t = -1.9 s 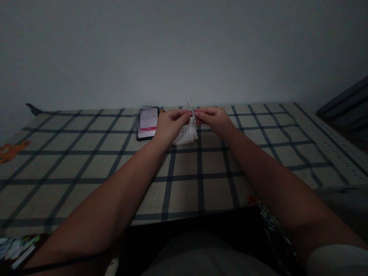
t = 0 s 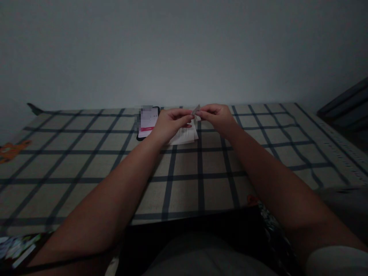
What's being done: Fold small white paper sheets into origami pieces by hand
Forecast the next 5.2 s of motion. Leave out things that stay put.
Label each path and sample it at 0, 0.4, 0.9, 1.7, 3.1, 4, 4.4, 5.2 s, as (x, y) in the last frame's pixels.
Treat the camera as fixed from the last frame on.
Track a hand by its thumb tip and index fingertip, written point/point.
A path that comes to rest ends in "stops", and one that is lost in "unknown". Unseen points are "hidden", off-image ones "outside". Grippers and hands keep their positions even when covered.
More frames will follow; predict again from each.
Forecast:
left hand: (195, 116)/(193, 115) (195, 114)/(191, 115) (194, 115)/(188, 109) (195, 116)/(190, 119) (193, 113)/(191, 115) (196, 115)/(190, 113) (192, 114)/(187, 109) (195, 117)/(191, 113)

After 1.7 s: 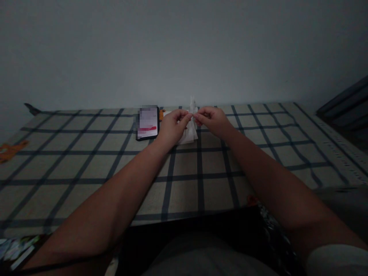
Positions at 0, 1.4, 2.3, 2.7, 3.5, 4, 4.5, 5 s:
left hand: (194, 115)/(190, 119) (193, 112)/(191, 115) (196, 115)/(189, 113) (191, 114)/(187, 109) (195, 117)/(191, 113) (192, 113)/(188, 116) (195, 115)/(185, 114) (193, 116)/(183, 98)
right hand: (192, 115)/(196, 120) (191, 116)/(194, 115) (192, 117)/(193, 113) (193, 116)/(195, 110) (194, 116)/(193, 115) (192, 115)/(193, 116) (193, 113)/(198, 113) (192, 116)/(191, 114)

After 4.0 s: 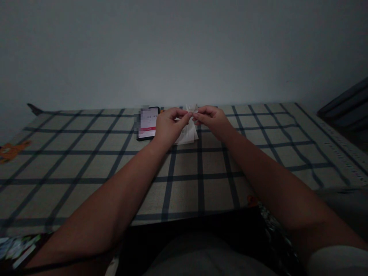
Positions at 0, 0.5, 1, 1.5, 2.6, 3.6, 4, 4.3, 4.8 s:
small folded white paper sheet: (191, 116) (191, 114) (191, 114) (192, 115) (190, 115) (190, 119) (191, 122) stops
left hand: (193, 113)/(188, 116) (195, 116)/(186, 114) (194, 117)/(184, 99) (193, 118)/(190, 121) (187, 114)/(188, 104) (194, 125)/(189, 125) (194, 121)/(191, 124) stops
right hand: (192, 115)/(194, 116) (194, 114)/(198, 113) (192, 117)/(191, 115) (192, 120)/(192, 118) (193, 120)/(196, 122) (194, 117)/(193, 116) (193, 118)/(195, 118) (193, 122)/(195, 121) (196, 122)/(198, 121)

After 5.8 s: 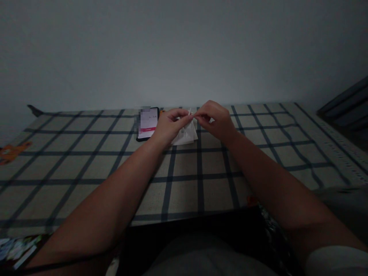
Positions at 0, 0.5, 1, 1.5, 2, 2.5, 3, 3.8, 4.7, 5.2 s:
left hand: (196, 117)/(190, 117) (195, 115)/(190, 117) (194, 117)/(193, 118) (194, 118)/(193, 119) (194, 117)/(191, 119) (195, 115)/(191, 119) (194, 115)/(193, 116) (191, 119)/(190, 117) (192, 119)/(191, 116) (188, 117)/(193, 118)

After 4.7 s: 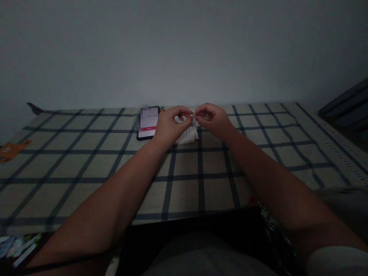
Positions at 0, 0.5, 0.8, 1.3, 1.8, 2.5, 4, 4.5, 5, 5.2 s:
right hand: (194, 119)/(195, 116) (194, 117)/(199, 115) (194, 117)/(198, 115) (196, 115)/(199, 117) (195, 113)/(197, 116) (199, 113)/(198, 116) (196, 116)/(197, 119) stops

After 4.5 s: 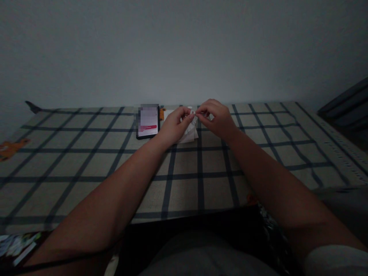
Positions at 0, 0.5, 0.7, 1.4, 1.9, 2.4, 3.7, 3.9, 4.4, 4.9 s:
small folded white paper sheet: (192, 120) (192, 119) (191, 119) (192, 119) (193, 119) (193, 112) (191, 118) stops
left hand: (196, 115)/(190, 118) (196, 115)/(190, 119) (195, 114)/(189, 118) (194, 116)/(190, 118) (194, 117)/(191, 118) (191, 114)/(191, 115) (190, 116)/(187, 116) (188, 114)/(187, 109) (195, 116)/(190, 112) (190, 106)/(183, 118)
right hand: (196, 115)/(197, 117) (195, 117)/(196, 119) (194, 117)/(196, 117) (194, 116)/(197, 116) (195, 116)/(197, 118) (204, 102)/(202, 100) (196, 117)/(196, 116) (195, 115)/(196, 111) (196, 114)/(196, 114) (192, 115)/(195, 117)

